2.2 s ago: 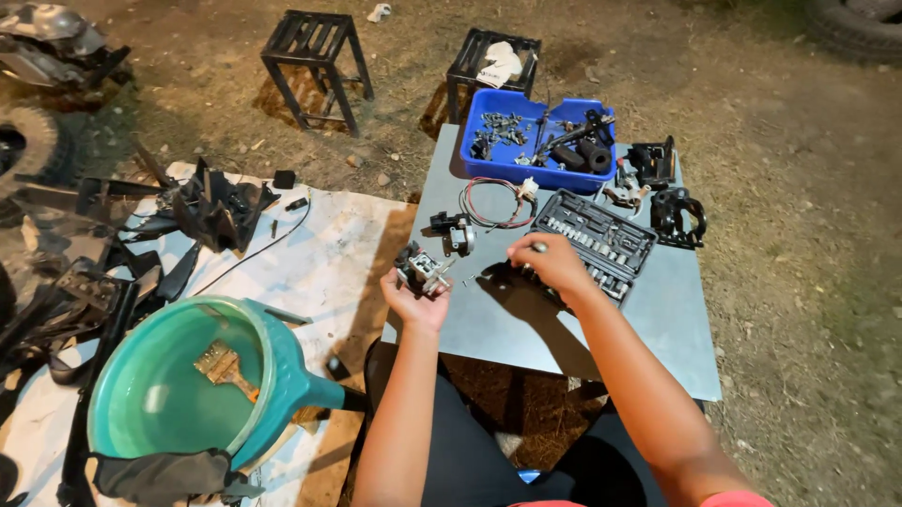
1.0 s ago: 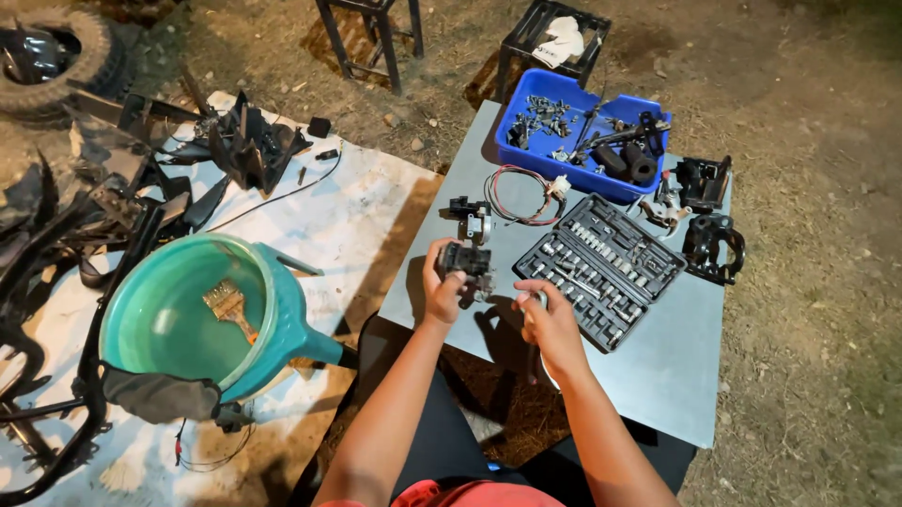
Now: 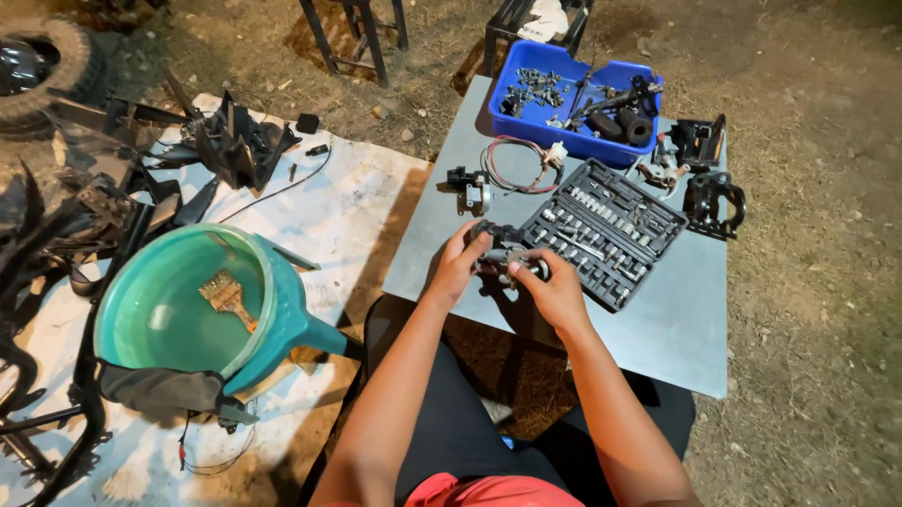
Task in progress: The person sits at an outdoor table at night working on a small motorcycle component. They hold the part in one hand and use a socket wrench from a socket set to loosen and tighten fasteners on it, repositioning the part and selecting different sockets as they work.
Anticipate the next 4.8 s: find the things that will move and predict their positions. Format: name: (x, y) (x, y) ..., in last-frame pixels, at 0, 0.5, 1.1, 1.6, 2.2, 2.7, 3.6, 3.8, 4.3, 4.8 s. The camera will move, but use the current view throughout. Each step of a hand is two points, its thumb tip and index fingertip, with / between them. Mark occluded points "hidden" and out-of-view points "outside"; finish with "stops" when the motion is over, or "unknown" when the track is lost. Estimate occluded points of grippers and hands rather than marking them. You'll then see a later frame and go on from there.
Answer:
black and silver motorcycle component: (496, 249) (496, 268) (506, 267) (504, 267) stops
ratchet wrench with red and black handle: (541, 289) (570, 318) (572, 291) (562, 279) (563, 278) (564, 277) (545, 259) (542, 253) (557, 282) (539, 245)
left hand: (484, 235)/(493, 226) (485, 253)/(488, 223) (517, 286)/(487, 225) (519, 291)/(498, 229) (521, 291)/(494, 227) (522, 295)/(494, 231) (517, 283)/(500, 241) stops
right hand: (512, 266)/(516, 260) (590, 284)/(564, 263) (558, 267)/(549, 251) (535, 273)/(530, 250) (540, 274)/(533, 250) (534, 277)/(536, 253) (545, 272)/(515, 256) (545, 268)/(513, 259) (523, 274)/(536, 277) (540, 267)/(506, 257)

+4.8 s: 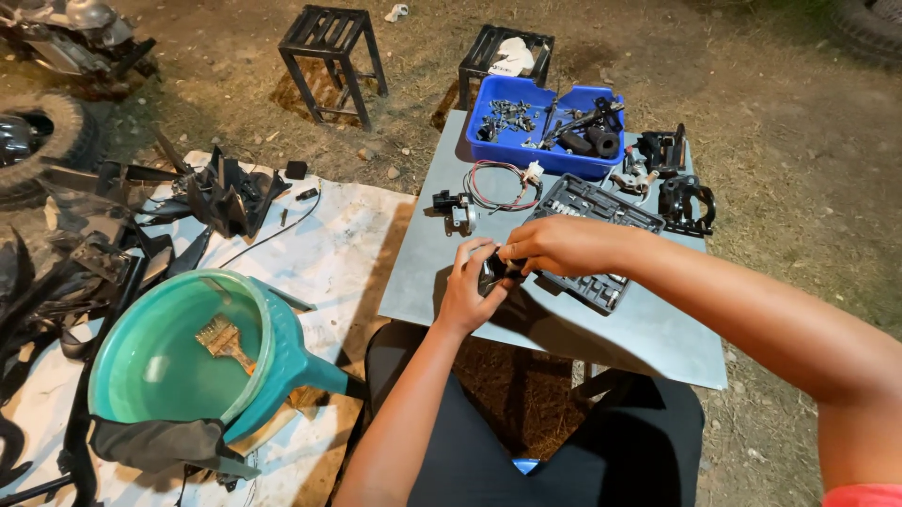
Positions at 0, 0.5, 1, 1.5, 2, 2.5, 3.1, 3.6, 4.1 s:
ratchet wrench with red and black handle: (530, 245) (517, 245) (496, 233) (510, 246) (498, 229) (505, 229) (508, 243) (510, 242) (508, 225)
left hand: (508, 283)/(495, 245) (491, 273)/(488, 265) stops
right hand: (533, 266)/(501, 259) (505, 269)/(486, 253) (508, 264)/(486, 259) (502, 269)/(482, 255) (504, 267)/(482, 255) (507, 268)/(482, 264) (495, 271)/(479, 261) (497, 276)/(478, 260) (507, 269)/(481, 262)

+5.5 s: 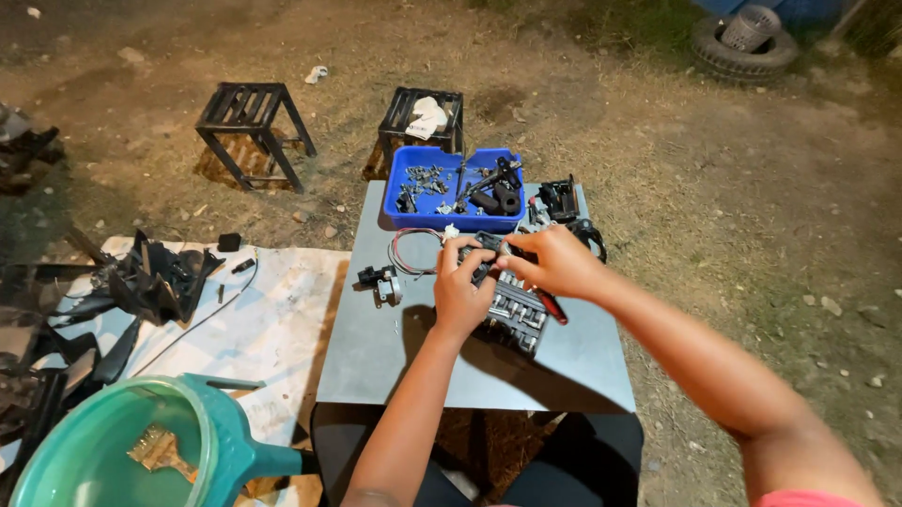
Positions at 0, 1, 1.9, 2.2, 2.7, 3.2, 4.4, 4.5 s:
black and silver motorcycle component: (486, 259) (469, 291) (473, 302) (475, 304) (484, 320) (480, 302) (496, 324) (493, 313)
ratchet wrench with red and black handle: (534, 284) (520, 292) (525, 297) (527, 325) (527, 291) (535, 299) (544, 297) (543, 300)
left hand: (497, 268)/(492, 256) (485, 292)/(481, 285) (490, 301)/(487, 287) (492, 307)/(488, 298) (501, 310)/(496, 299) (496, 300)/(494, 291) (512, 324)/(514, 316) (508, 314)/(505, 303)
right hand: (502, 265)/(504, 251) (499, 293)/(488, 269) (504, 309)/(491, 284) (501, 303)/(496, 292) (516, 307)/(499, 287) (507, 301)/(503, 276) (525, 326)/(508, 298) (522, 321)/(512, 292)

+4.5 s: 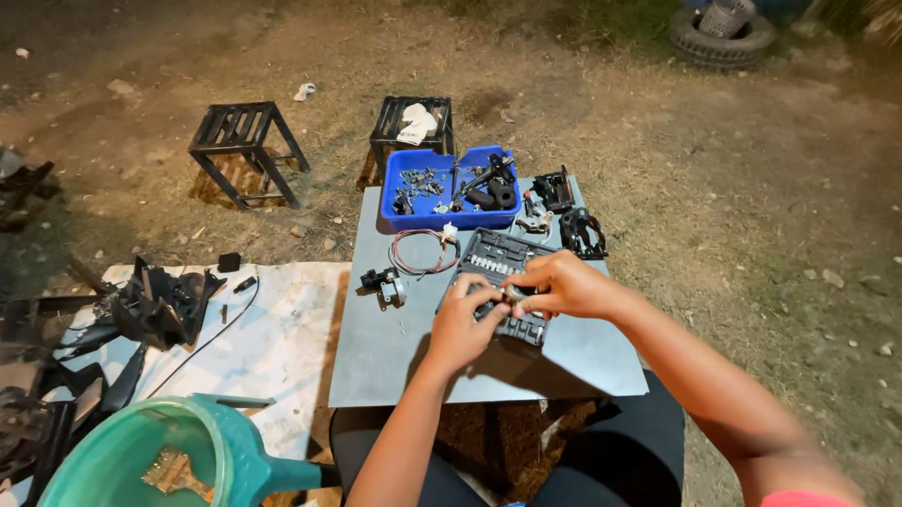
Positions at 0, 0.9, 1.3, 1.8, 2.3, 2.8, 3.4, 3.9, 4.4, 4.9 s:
black and silver motorcycle component: (490, 310) (488, 331) (490, 328) (483, 333) (469, 319) (463, 307) (463, 306) (473, 320) (483, 329) (482, 332)
ratchet wrench with red and black handle: (537, 293) (525, 299) (526, 294) (520, 297) (514, 294) (522, 318) (523, 315) (530, 315) (515, 288) (512, 290)
left hand: (505, 310)/(501, 300) (496, 316)/(499, 319) (499, 313)/(498, 315) (488, 310)/(494, 314) (481, 306)/(478, 302) (484, 302)/(478, 295) (485, 302)/(477, 298) (492, 306)/(486, 304) (488, 307)/(488, 314) (489, 310)/(496, 310)
right hand: (519, 315)/(507, 288) (514, 319)/(490, 300) (516, 311)/(494, 291) (504, 318)/(482, 301) (493, 312)/(484, 284) (485, 297)/(497, 302) (487, 302)/(502, 294) (492, 307)/(499, 300) (500, 313)/(483, 290) (499, 314)/(477, 296)

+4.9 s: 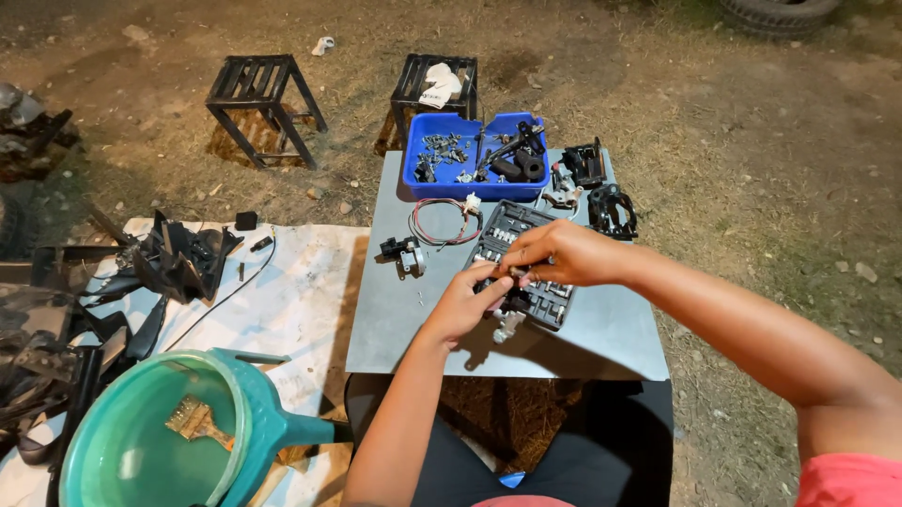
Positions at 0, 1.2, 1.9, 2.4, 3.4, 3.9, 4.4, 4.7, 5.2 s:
black and silver motorcycle component: (502, 304) (503, 303) (505, 302) (490, 281) (489, 280) (489, 281) (494, 298) (493, 305) (492, 306)
ratchet wrench with red and black handle: (537, 263) (540, 268) (542, 261) (540, 266) (560, 275) (559, 284) (549, 270) (546, 278) (546, 283)
left hand: (510, 282)/(517, 282) (512, 284)/(514, 283) (512, 280)/(513, 286) (502, 270)/(495, 263) (512, 297)/(490, 239) (512, 300)/(485, 258) (501, 299)/(503, 258) (502, 296)/(503, 283) (502, 296)/(504, 277)
right hand: (522, 288)/(499, 268) (528, 294)/(505, 270) (526, 287)/(505, 262) (513, 269)/(501, 242) (536, 263)/(524, 249) (529, 268)/(523, 259) (534, 287)/(510, 264) (534, 295)/(509, 270) (542, 290)/(512, 271)

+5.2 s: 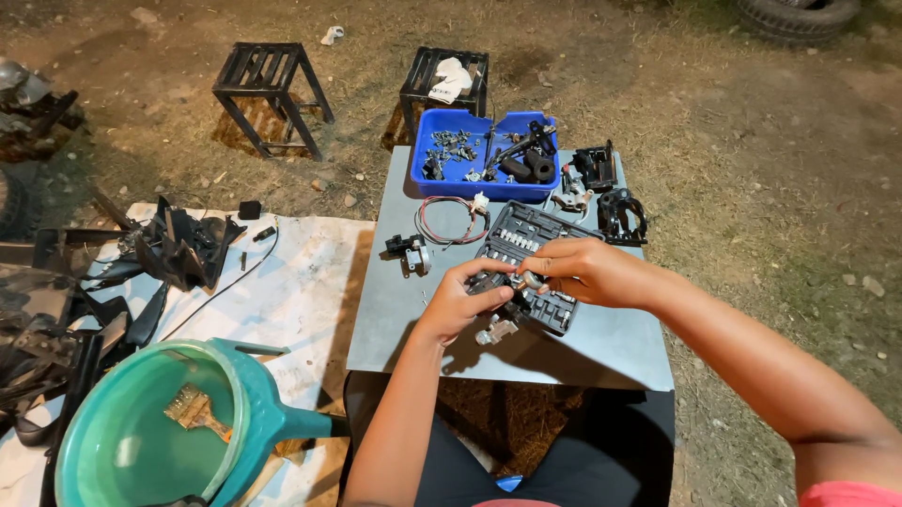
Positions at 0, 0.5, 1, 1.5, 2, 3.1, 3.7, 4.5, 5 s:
black and silver motorcycle component: (499, 301) (489, 302) (485, 303) (486, 292) (494, 314) (490, 317) (489, 318) (491, 297) (479, 298)
ratchet wrench with red and black handle: (555, 280) (552, 283) (547, 291) (542, 312) (552, 289) (550, 325) (549, 296) (550, 281) (528, 294)
left hand: (509, 293)/(512, 273) (509, 300)/(506, 284) (508, 311)/(502, 294) (499, 288)/(494, 280) (514, 307)/(511, 300) (515, 315)/(511, 309) (514, 310)/(510, 301) (474, 257)/(492, 252) (476, 269)/(481, 258)
right hand: (551, 287)/(522, 267) (541, 296)/(521, 271) (532, 303)/(519, 278) (514, 279)/(524, 300) (540, 301)/(520, 280) (534, 313)/(521, 308) (546, 304)/(515, 288) (518, 282)/(520, 285) (494, 295)/(494, 287)

